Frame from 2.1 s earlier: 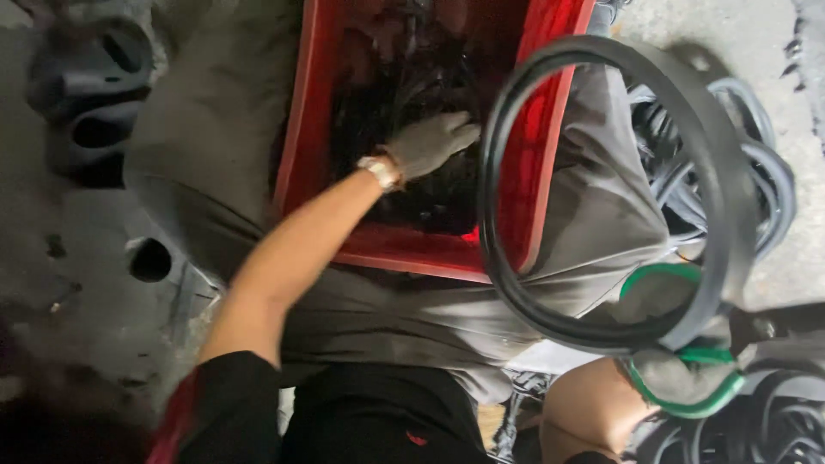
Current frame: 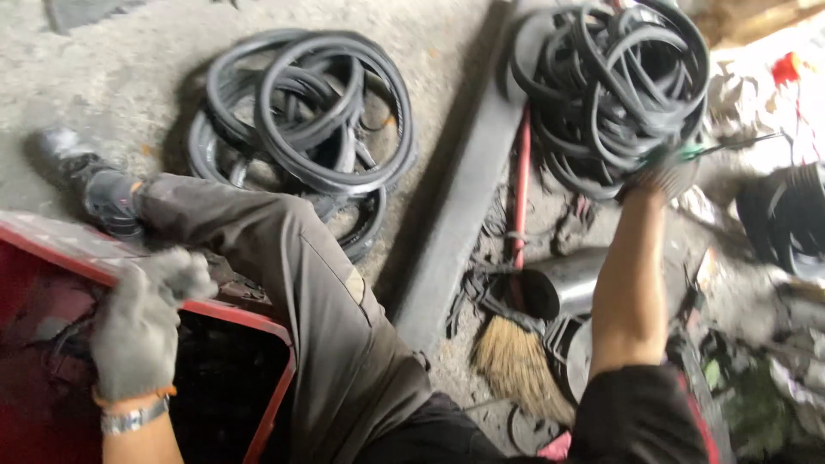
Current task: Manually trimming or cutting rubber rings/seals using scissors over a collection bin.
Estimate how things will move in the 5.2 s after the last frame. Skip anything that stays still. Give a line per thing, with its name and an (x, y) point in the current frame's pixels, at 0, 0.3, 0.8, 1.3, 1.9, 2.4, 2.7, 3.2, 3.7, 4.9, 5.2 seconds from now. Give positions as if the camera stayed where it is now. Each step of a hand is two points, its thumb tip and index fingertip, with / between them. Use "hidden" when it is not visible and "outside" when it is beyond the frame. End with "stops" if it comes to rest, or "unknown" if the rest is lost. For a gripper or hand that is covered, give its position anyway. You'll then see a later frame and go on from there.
green-handled scissors: (712, 148) (467, 179) (93, 298) (124, 332) (127, 294) (130, 289) (128, 288) (120, 296) (122, 295) (129, 313) (127, 322)
left hand: (122, 272)/(182, 269) (161, 303)/(206, 291) (81, 370)/(123, 342) (107, 379)/(131, 366) (113, 354)/(131, 342) (125, 352)/(125, 336) (125, 345)/(133, 330) (118, 348)/(130, 339) (116, 361)/(100, 345) (128, 362)/(124, 347) (130, 370)/(128, 357)
right hand: (663, 147)/(665, 157) (463, 174)/(456, 166) (127, 342)/(116, 322) (150, 348)/(149, 331) (140, 338)/(150, 314) (139, 329)/(145, 307) (140, 325)/(144, 308) (131, 340)/(144, 316) (127, 334)/(145, 315) (136, 355)/(147, 339) (139, 363)/(150, 346)

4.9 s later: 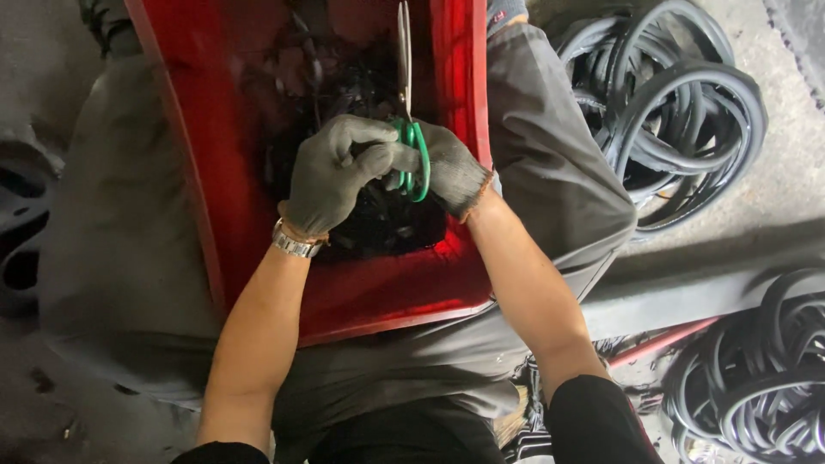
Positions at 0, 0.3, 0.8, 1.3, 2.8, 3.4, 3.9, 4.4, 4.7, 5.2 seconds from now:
green-handled scissors: (409, 116) (401, 120) (399, 116) (399, 115) (357, 120) (347, 156) (279, 209) (325, 230) (319, 232) (577, 169)
left hand: (390, 152)/(388, 135) (386, 159)/(381, 144) (383, 158)/(381, 139) (385, 161)/(381, 144) (355, 152)/(357, 153) (343, 133)/(367, 130) (323, 106)/(369, 126) (285, 90)/(324, 107) (291, 80)/(312, 132) (346, 124)/(395, 91)
right hand: (385, 149)/(378, 140) (381, 157)/(374, 146) (381, 151)/(374, 142) (379, 155)/(375, 146) (343, 149)/(350, 130) (329, 188)/(330, 177) (299, 237)/(297, 198) (330, 234)/(341, 207) (336, 248)/(333, 229) (510, 195)/(518, 145)

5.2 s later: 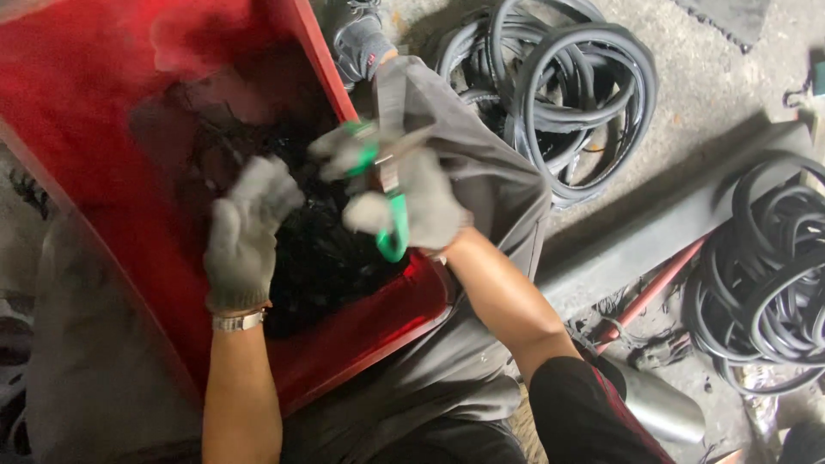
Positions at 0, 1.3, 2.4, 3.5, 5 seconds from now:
green-handled scissors: (387, 174) (573, 276) (571, 310) stops
black rubber ring: (585, 110) (585, 110) (651, 42) (222, 235) (332, 204)
left hand: (215, 208)/(258, 164) (260, 188)/(290, 187) (272, 201)/(299, 197) (155, 271)/(205, 268) (197, 249)/(192, 258)
right hand: (359, 214)/(350, 171) (563, 274)/(581, 286) (709, 53)/(726, 43) (294, 305)/(307, 235) (394, 171)/(369, 195)

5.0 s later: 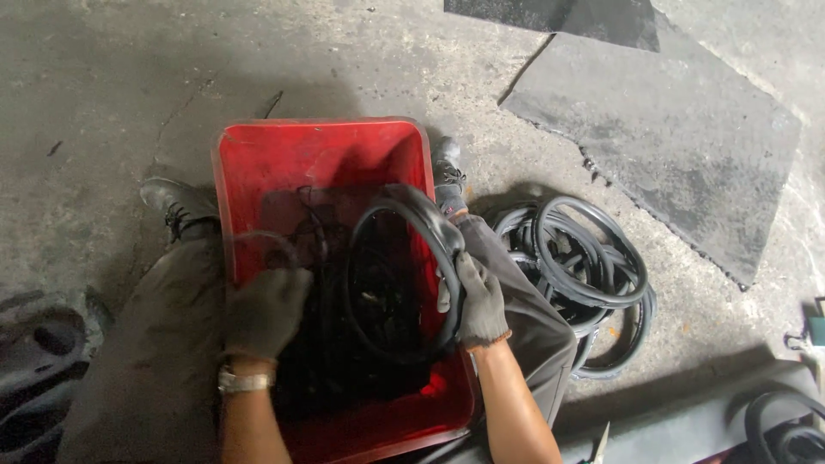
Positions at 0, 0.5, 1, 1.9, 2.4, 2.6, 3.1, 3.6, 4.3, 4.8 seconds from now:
black rubber ring: (405, 275) (369, 293) (342, 265) (368, 243) (377, 239) (383, 241) (396, 250) (390, 249) (368, 246) (355, 240)
thin black rubber strip: hidden hidden hidden hidden hidden hidden hidden (438, 317) (396, 270) (458, 261)
left hand: (299, 278)/(288, 286) (367, 301)/(357, 305) (328, 274)/(358, 270) (328, 252)/(359, 226) (354, 253)/(380, 231) (355, 255)/(386, 241) (366, 249)/(395, 245) (352, 246)/(383, 247) (325, 212)/(360, 218) (320, 224)/(357, 239)
right hand: (469, 256)/(444, 270) (387, 307)/(371, 295) (351, 295)/(364, 269) (391, 295)/(401, 277) (385, 306)/(409, 304) (390, 311)/(408, 311) (410, 315)/(420, 329) (451, 272)/(441, 289) (406, 275)/(414, 311) (475, 266)/(485, 293)

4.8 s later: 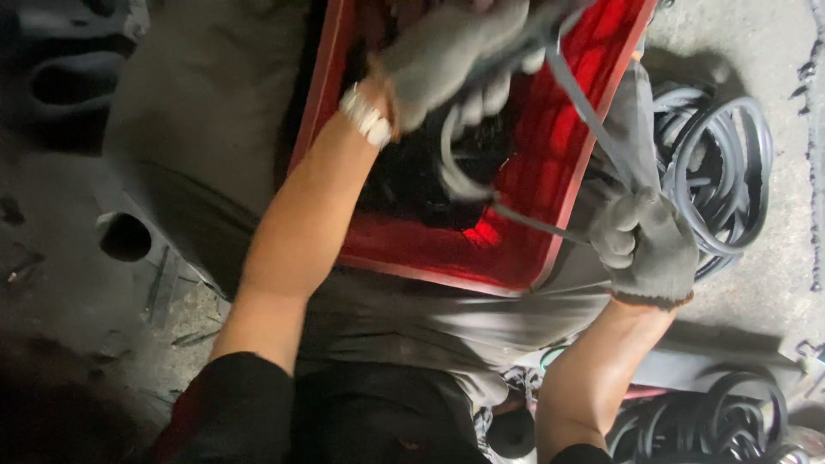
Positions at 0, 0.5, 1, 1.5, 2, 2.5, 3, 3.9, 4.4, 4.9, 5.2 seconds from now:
black rubber ring: (503, 64) (521, 147) (549, 198) (467, 213) (414, 181) (454, 233) (476, 208) (505, 152) (473, 68) (462, 146) (473, 154)
thin black rubber strip: (619, 174) (543, 164) (621, 197) (599, 152) hidden hidden hidden (541, 245) (561, 230) (554, 225) (549, 221)
left hand: (510, 11)/(525, 68) (510, 150)/(523, 186) (499, 238)/(503, 229) (370, 260)/(381, 262) (335, 267)/(352, 263) (402, 305)/(380, 294) (433, 268)/(419, 223) (489, 86)/(485, 69) (427, 21)/(393, 5) (449, 135)/(436, 105) (473, 143)/(456, 109)
right hand: (640, 195)/(621, 229) (559, 165)/(536, 185) (671, 135)/(653, 180) (715, 96)/(678, 124) (612, 143)/(633, 133) (548, 136)/(583, 175) (591, 150)/(566, 180) (553, 260)/(536, 291) (556, 267)/(568, 257) (587, 151)/(551, 183) (574, 165)/(554, 182)

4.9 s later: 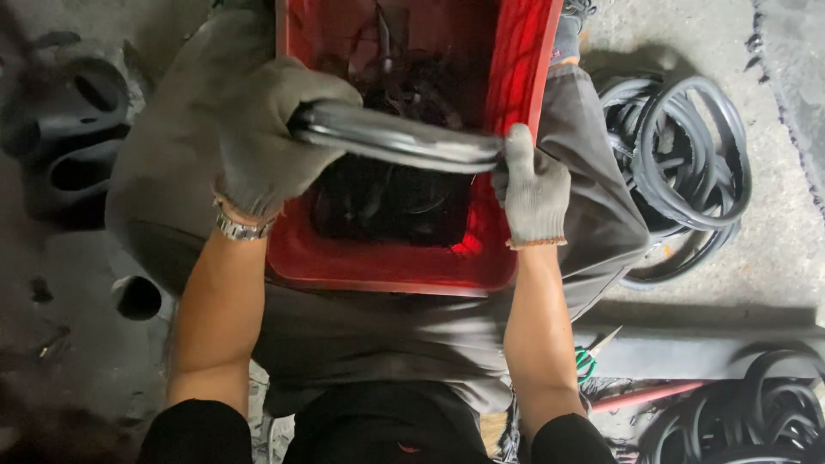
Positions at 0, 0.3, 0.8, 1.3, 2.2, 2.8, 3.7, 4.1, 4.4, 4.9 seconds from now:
black rubber ring: (397, 139) (406, 143) (382, 125) (412, 86) (415, 156) (388, 133) (426, 88) (468, 54) (474, 66) (351, 53)
thin black rubber strip: (508, 202) (500, 198) (488, 191) (499, 237) hidden hidden (463, 283) (452, 262) (519, 294) (432, 126)
left hand: (368, 122)/(351, 100) (383, 121)/(359, 95) (444, 142)/(446, 153) (389, 57)/(371, 46) (425, 136)/(397, 124) (477, 166)/(463, 160) (430, 82)/(406, 96) (416, 83)/(395, 94) (418, 61)/(393, 76) (373, 75)/(359, 86)
right hand: (515, 130)/(498, 167) (511, 146)/(500, 165) (497, 186)/(487, 204) (492, 269)/(492, 291) (497, 161)/(495, 191) (506, 182)/(493, 198) (462, 324)/(473, 340) (473, 280)/(483, 306) (495, 264)/(497, 261) (424, 174)/(444, 145)

